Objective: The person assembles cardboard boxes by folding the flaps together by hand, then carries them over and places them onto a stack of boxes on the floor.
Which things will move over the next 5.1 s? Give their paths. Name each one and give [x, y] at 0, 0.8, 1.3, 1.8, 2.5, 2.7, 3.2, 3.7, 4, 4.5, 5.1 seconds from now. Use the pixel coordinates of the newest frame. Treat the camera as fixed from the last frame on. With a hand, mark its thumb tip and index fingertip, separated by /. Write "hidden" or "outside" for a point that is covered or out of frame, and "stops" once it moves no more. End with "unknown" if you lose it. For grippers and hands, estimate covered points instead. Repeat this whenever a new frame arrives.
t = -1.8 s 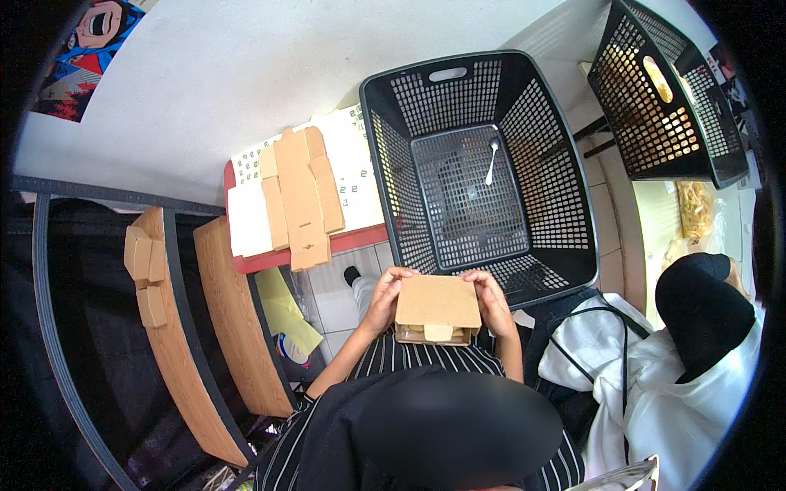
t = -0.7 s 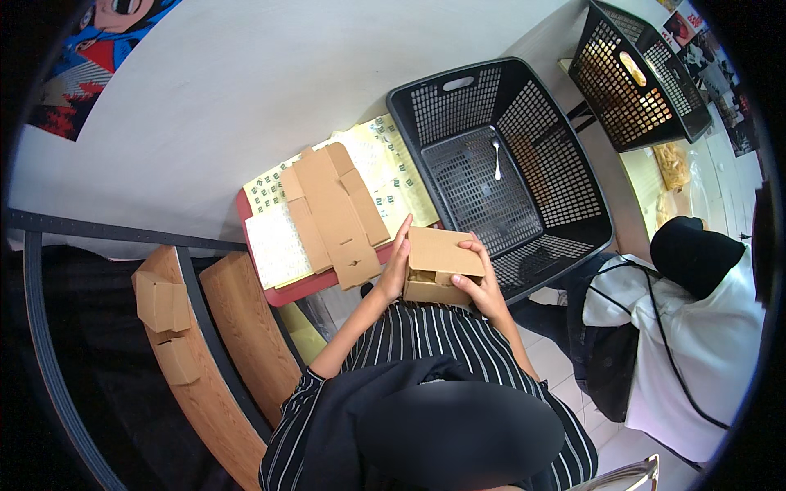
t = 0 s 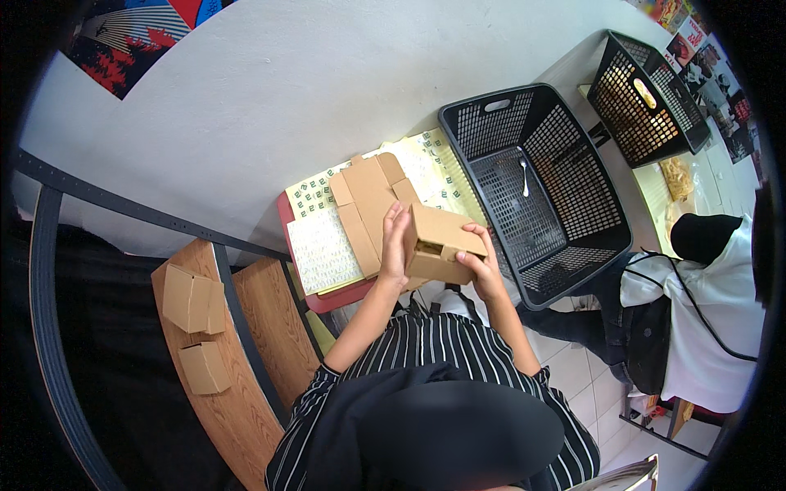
small brown cardboard box: [443, 244] [438, 217] [434, 209] [434, 230] [317, 278] [329, 273] stops
unfolded cardboard box blank: [373, 209] [373, 209] [373, 209] [373, 209] [373, 209] [373, 209] [373, 209] [385, 218] [387, 219] [380, 212] [452, 229]
left hand: [402, 216]/[400, 202] [433, 233]/[412, 191] [426, 225]/[409, 200] [422, 250]/[420, 238] [317, 296]/[313, 295] [329, 288]/[320, 293] [378, 263]/[357, 248] [380, 259]/[357, 247] [379, 255]/[368, 248] [371, 248]/[363, 239] [419, 264]/[415, 237]
right hand: [458, 256]/[466, 229] [461, 223]/[462, 209] [446, 229]/[455, 196] [444, 250]/[453, 226] [429, 238]/[438, 218] [428, 239]/[433, 221] [431, 235]/[432, 218] [424, 239]/[427, 220] [426, 239]/[434, 219] [421, 227]/[419, 217] [480, 261]/[484, 244]

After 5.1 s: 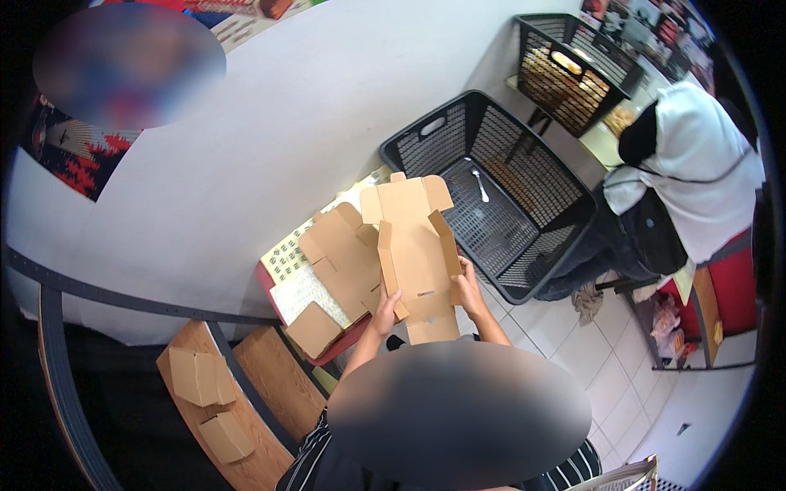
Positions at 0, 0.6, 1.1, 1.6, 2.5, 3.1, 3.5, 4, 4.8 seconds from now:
unfolded cardboard box blank: [418, 254] [565, 312] [603, 354] [620, 381] [639, 389] [641, 390] [653, 394] [640, 369] [607, 336]
left hand: [398, 295]/[388, 271] [514, 345]/[505, 291] [545, 355]/[545, 318] [541, 353]/[534, 318] [565, 369]/[573, 335] [562, 374]/[568, 341] [567, 398]/[578, 360] [552, 383]/[553, 350] [539, 362]/[529, 329]
right hand: [454, 275]/[453, 259] [560, 311]/[553, 295] [579, 344]/[577, 321] [598, 377]/[589, 356] [590, 378]/[593, 368] [571, 399]/[590, 380] [583, 399]/[593, 386] [574, 388]/[595, 367] [558, 360]/[572, 339]

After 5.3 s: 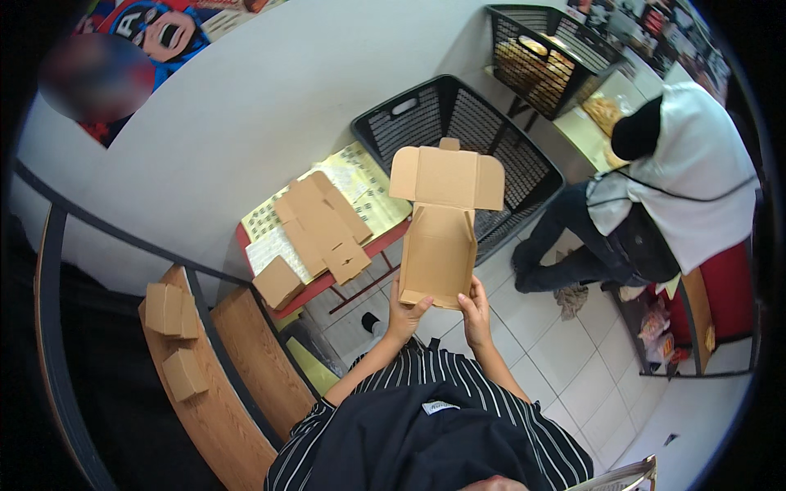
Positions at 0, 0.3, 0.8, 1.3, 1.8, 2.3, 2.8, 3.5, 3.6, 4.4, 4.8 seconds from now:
unfolded cardboard box blank: [442, 231] [368, 236] [319, 230] [317, 218] [317, 227] [313, 248] [321, 232] [324, 231] stops
left hand: [432, 298]/[411, 272] [372, 295]/[355, 279] [324, 281]/[322, 274] [332, 260]/[325, 256] [338, 258]/[331, 259] [347, 274]/[346, 263] [353, 259]/[353, 254] [350, 262]/[349, 253] [350, 261]/[350, 253] [346, 260]/[341, 257] [353, 266]/[353, 264]
right hand: [459, 295]/[465, 271] [401, 274]/[409, 252] [351, 257]/[352, 235] [352, 244]/[350, 228] [348, 256]/[339, 251] [358, 275]/[357, 276] [364, 272]/[357, 269] [356, 256]/[349, 253] [357, 258]/[351, 256] [368, 250]/[369, 246] [364, 255]/[364, 252]

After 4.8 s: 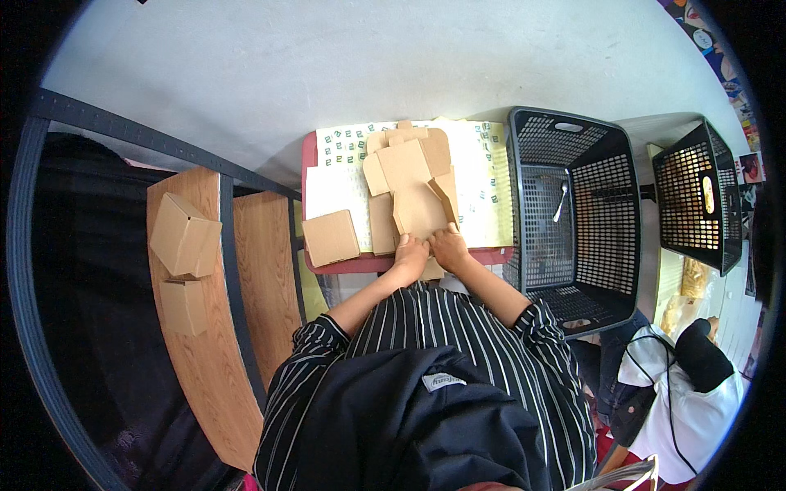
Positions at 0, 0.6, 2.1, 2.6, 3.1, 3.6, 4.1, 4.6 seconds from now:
unfolded cardboard box blank: [413, 194] [413, 196] [422, 187] [424, 183] [424, 188] [428, 187] [413, 188] [391, 188]
left hand: [420, 255]/[419, 250] [421, 257]/[419, 246] [420, 247]/[417, 241] [417, 245]/[418, 238] [417, 249]/[416, 233] [410, 258]/[411, 253] [401, 240]/[393, 222] [387, 251]/[372, 220]
right hand: [436, 248]/[436, 243] [435, 250]/[435, 243] [437, 241]/[442, 229] [436, 246]/[442, 231] [435, 252]/[447, 223] [443, 255]/[441, 249] [450, 229]/[457, 218] [451, 242]/[460, 217]

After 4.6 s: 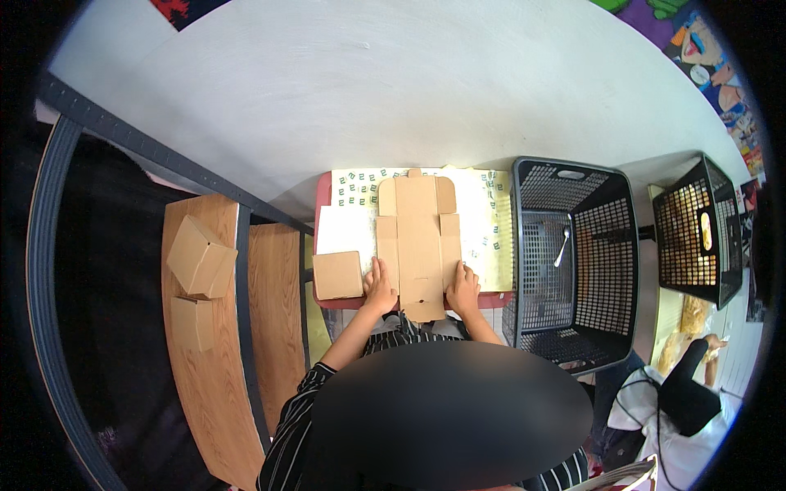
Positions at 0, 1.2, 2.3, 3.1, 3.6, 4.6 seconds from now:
small brown cardboard box: [338, 275] [315, 317] [184, 313] [190, 311] [233, 352] [424, 487]
stack of three cardboard boxes: [201, 257] [201, 257] [194, 262] [189, 267] [225, 309] outside
stack of two cardboard boxes: [192, 322] [192, 322] [203, 326] [209, 324] hidden hidden
left hand: [391, 291]/[378, 260] [317, 369]/[264, 349] [210, 334]/[166, 341] [181, 344]/[192, 325] [236, 382]/[238, 365] outside/[431, 484]
right hand: [452, 285]/[462, 261] [351, 325]/[311, 296] [201, 246]/[215, 224] [180, 237]/[195, 240] [237, 291]/[241, 292] outside

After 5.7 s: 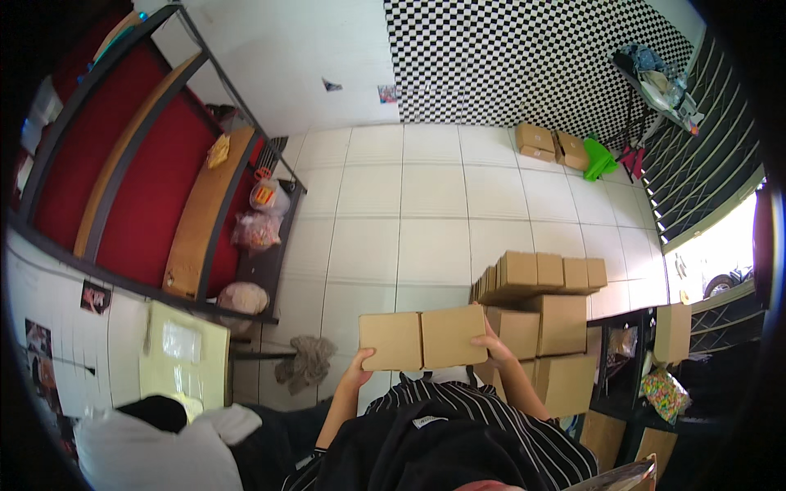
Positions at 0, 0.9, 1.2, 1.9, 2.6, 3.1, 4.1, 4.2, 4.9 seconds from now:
small brown cardboard box: [391, 341] [454, 157] [519, 169] [579, 224] [591, 231] [579, 241] [552, 215] [553, 216] [557, 236]
stack of three cardboard boxes: [453, 336] [491, 182] [527, 213] [556, 247] [565, 232] [532, 254] [529, 333] [529, 333] [544, 332]
stack of two cardboard boxes: hidden hidden hidden hidden hidden [560, 247] [541, 236] [541, 237] [543, 264]
left hand: [368, 350]/[381, 339] [444, 144]/[451, 158] [517, 153]/[518, 168] [589, 213]/[580, 227] [603, 224]/[592, 235] [592, 232]/[576, 244] [559, 198]/[550, 219] [560, 199]/[551, 220] [562, 217]/[554, 239]
right hand: [473, 342]/[473, 307] [499, 187]/[521, 193] [530, 217]/[541, 233] [554, 246]/[553, 264] [563, 225]/[556, 250] [524, 251]/[524, 261] [533, 342]/[532, 353] [532, 342]/[530, 355] [529, 315]/[544, 348]

